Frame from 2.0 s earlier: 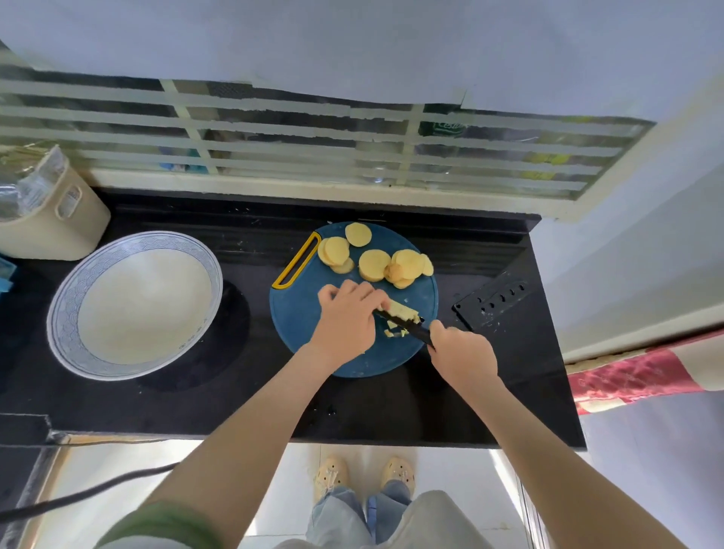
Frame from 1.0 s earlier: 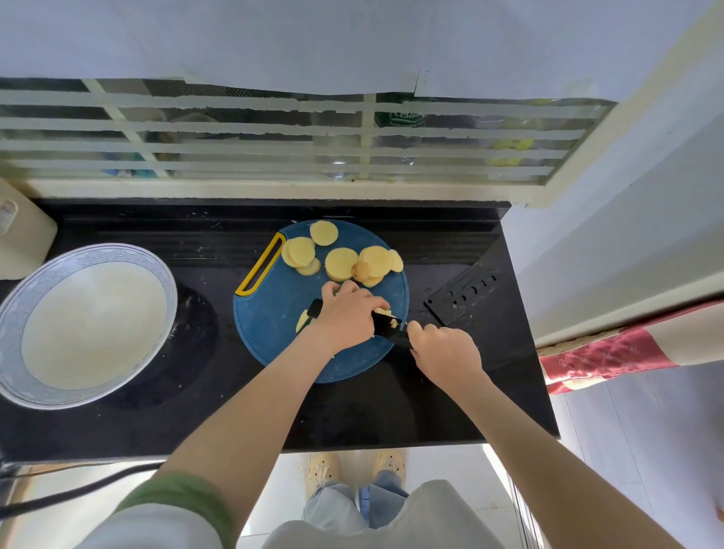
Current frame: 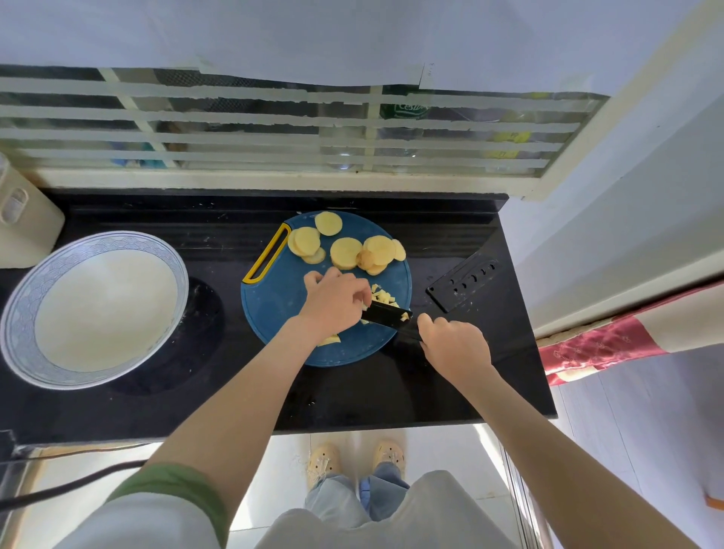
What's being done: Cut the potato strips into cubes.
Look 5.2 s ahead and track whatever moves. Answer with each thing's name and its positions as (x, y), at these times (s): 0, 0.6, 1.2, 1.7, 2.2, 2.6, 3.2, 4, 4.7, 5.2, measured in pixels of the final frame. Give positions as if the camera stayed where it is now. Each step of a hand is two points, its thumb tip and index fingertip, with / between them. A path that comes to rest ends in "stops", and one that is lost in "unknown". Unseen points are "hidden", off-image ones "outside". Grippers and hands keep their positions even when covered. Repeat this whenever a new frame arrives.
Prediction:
black kitchen knife: (388, 316) (398, 317) (429, 302) (410, 292) (346, 314) (333, 316) (333, 308) (330, 314) stops
bunch of potato strips: (330, 338) (330, 338) (330, 338) (330, 338) (330, 338) (300, 324) stops
pile of diced potato: (381, 299) (379, 300) (367, 293) (385, 301) (373, 301) stops
left hand: (350, 291)/(369, 301) (350, 292)/(370, 276) (389, 334)/(404, 316) (375, 315)/(372, 299) (326, 347)/(293, 299) (331, 341)/(303, 306) (326, 340)/(312, 310) (322, 344)/(315, 335) (326, 348)/(316, 343) (325, 352)/(319, 348)
right hand: (420, 332)/(423, 322) (436, 341)/(438, 333) (459, 343)/(470, 350) (433, 336)/(442, 343) (363, 345)/(366, 351) (352, 352)/(354, 364) (351, 344)/(353, 355) (347, 352)/(349, 362) (346, 357)/(347, 367) (347, 361)/(350, 368)

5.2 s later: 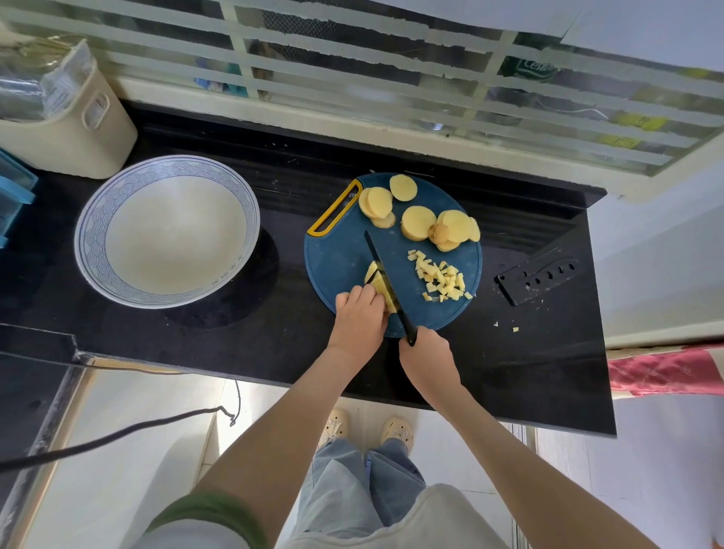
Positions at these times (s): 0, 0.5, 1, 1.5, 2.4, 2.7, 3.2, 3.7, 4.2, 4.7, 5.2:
black kitchen knife: (390, 289) (389, 290) (391, 285) (419, 274) (386, 284) (391, 274) (382, 286) (380, 284) (400, 275) (380, 284) (375, 290)
left hand: (381, 322)/(377, 316) (381, 314)/(371, 294) (390, 306)/(371, 268) (391, 299)/(376, 265) (384, 312)/(360, 270) (369, 283)/(354, 275) (353, 274)/(357, 275) (354, 274)/(359, 276) (352, 272)/(360, 278) (367, 291)/(359, 286) (364, 293)/(360, 293)
right hand: (404, 335)/(405, 343) (406, 336)/(409, 341) (406, 331)/(407, 339) (435, 318)/(435, 330) (406, 324)/(408, 335) (409, 316)/(409, 328) (402, 329)/(403, 337) (398, 329)/(402, 336) (418, 317)/(419, 330) (401, 328)/(401, 341) (395, 333)/(398, 342)

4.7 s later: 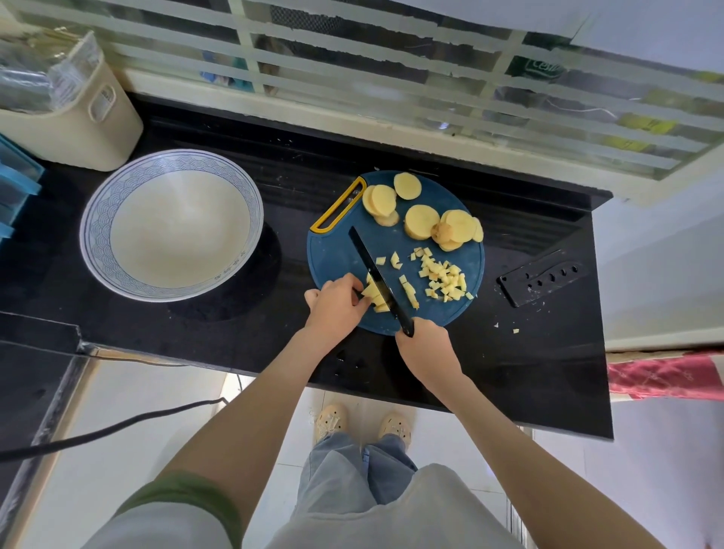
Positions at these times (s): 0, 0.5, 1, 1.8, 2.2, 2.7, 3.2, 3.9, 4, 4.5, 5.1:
black kitchen knife: (381, 283) (377, 288) (375, 275) (371, 284) (370, 283) (388, 259) (421, 258) (425, 260) (426, 260) (398, 260) (348, 267)
bunch of potato strips: (376, 294) (373, 296) (371, 297) (370, 291) (367, 290) (369, 288) (384, 289) (377, 286) (378, 285) (373, 285) (346, 277)
left hand: (369, 290)/(361, 284) (365, 291)/(361, 291) (366, 297)/(362, 288) (363, 290)/(357, 292) (362, 293)/(356, 293) (362, 289)/(352, 287) (385, 278)/(374, 281) (364, 275)/(361, 271) (367, 273)/(364, 272) (346, 270)/(344, 271) (339, 276)/(333, 270)
right hand: (401, 327)/(401, 339) (395, 332)/(398, 341) (393, 319)/(393, 331) (391, 327)/(391, 337) (391, 326)/(392, 336) (404, 301)/(406, 316) (429, 303)/(429, 316) (433, 302)/(433, 310) (433, 301)/(433, 308) (409, 302)/(410, 314) (369, 310)/(371, 322)

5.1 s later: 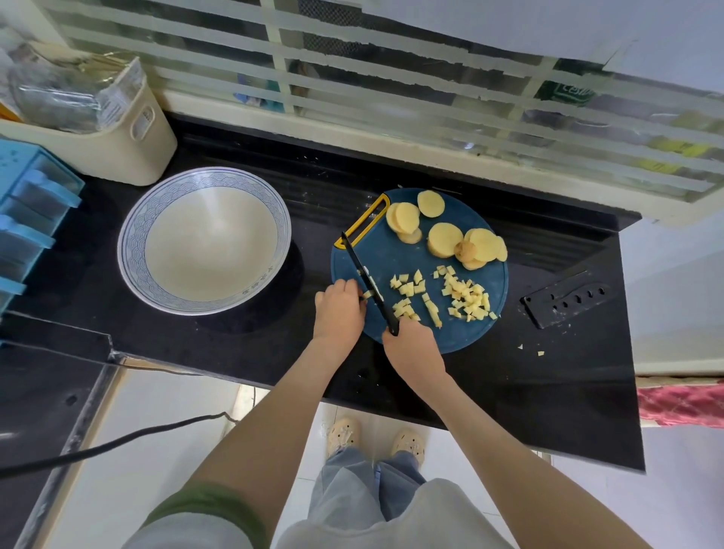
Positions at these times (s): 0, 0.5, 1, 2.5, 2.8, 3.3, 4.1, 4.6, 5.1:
black kitchen knife: (371, 284) (372, 281) (431, 292) (473, 304) (475, 314) (470, 319) (454, 292) (461, 283) (465, 273)
bunch of potato strips: (368, 293) (373, 292) (411, 316) stops
left hand: (361, 292)/(355, 286) (370, 297)/(368, 293) (410, 268)/(411, 275) (475, 300)/(452, 262) (470, 294)/(442, 255) (451, 301)/(436, 256) (380, 287)/(405, 240) (384, 303)/(425, 270) (374, 289)/(369, 266)
right hand: (391, 327)/(393, 340) (387, 320)/(391, 330) (462, 330)/(475, 319) (502, 315)/(512, 315) (503, 322)/(510, 317) (504, 332)/(510, 325) (483, 332)/(487, 343) (467, 329)/(481, 340) (472, 322)/(474, 330)

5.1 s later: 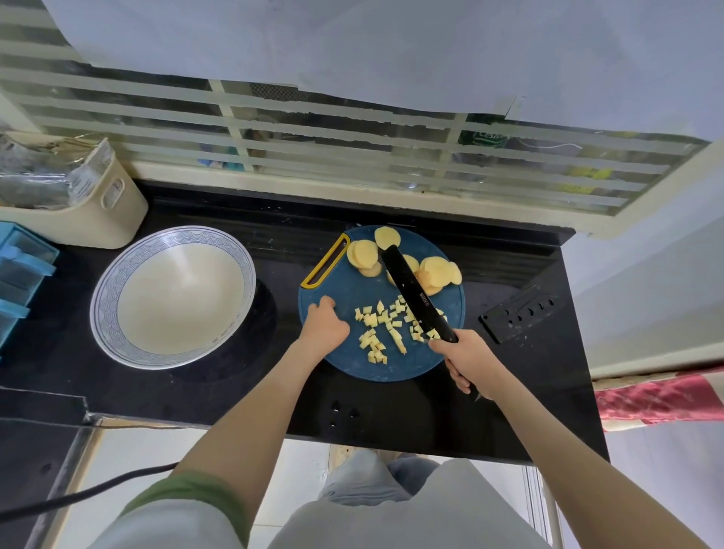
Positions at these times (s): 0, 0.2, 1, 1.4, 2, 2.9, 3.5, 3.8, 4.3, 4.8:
black kitchen knife: (420, 300) (422, 299) (447, 289) (457, 292) (450, 289) (458, 270) (456, 268) (434, 258) (359, 297) (354, 307)
bunch of potato strips: (372, 337) (374, 337) (391, 332) (411, 326) (410, 327) hidden hidden hidden hidden hidden
stack of round potato slices: (406, 267) (406, 267) (406, 267) (406, 267) (406, 267) (409, 270) (409, 264) (395, 269) (339, 317) (335, 323)
left hand: (341, 323)/(335, 301) (361, 327)/(366, 311) (382, 358)/(369, 305) (406, 344)/(394, 306) (398, 341)/(383, 309) (407, 284)/(407, 250) (407, 284)/(405, 244) (401, 288)/(383, 247) (350, 332)/(319, 304) (320, 319)/(310, 322)
right hand: (431, 345)/(435, 352) (431, 342)/(437, 353) (451, 328)/(454, 339) (461, 330)/(463, 344) (457, 326)/(458, 341) (464, 304)/(464, 318) (462, 305)/(466, 320) (439, 296)/(445, 310) (375, 336)/(385, 352) (368, 346)/(371, 359)

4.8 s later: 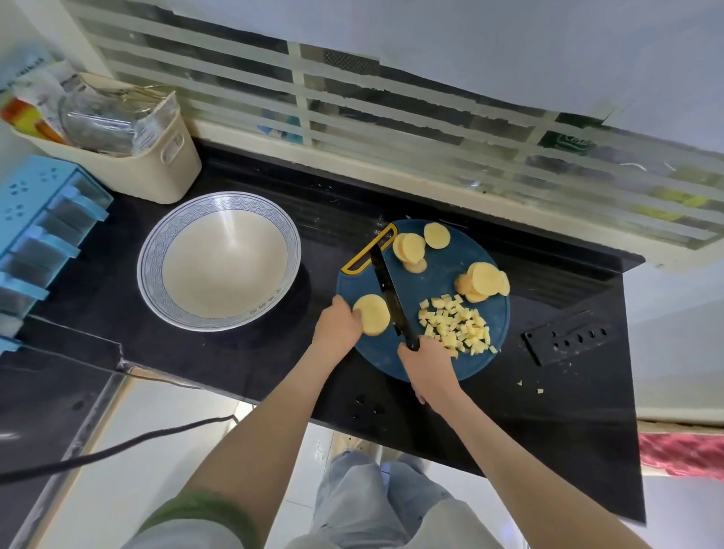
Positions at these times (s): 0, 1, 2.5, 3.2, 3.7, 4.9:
black kitchen knife: (395, 301) (385, 295) (375, 302) (371, 304) (372, 293) (368, 295)
right hand: (403, 344)/(405, 358) (395, 338)/(396, 347) (389, 347)/(389, 358) (386, 347)/(389, 354) (386, 336)/(386, 347) (383, 339)/(383, 348)

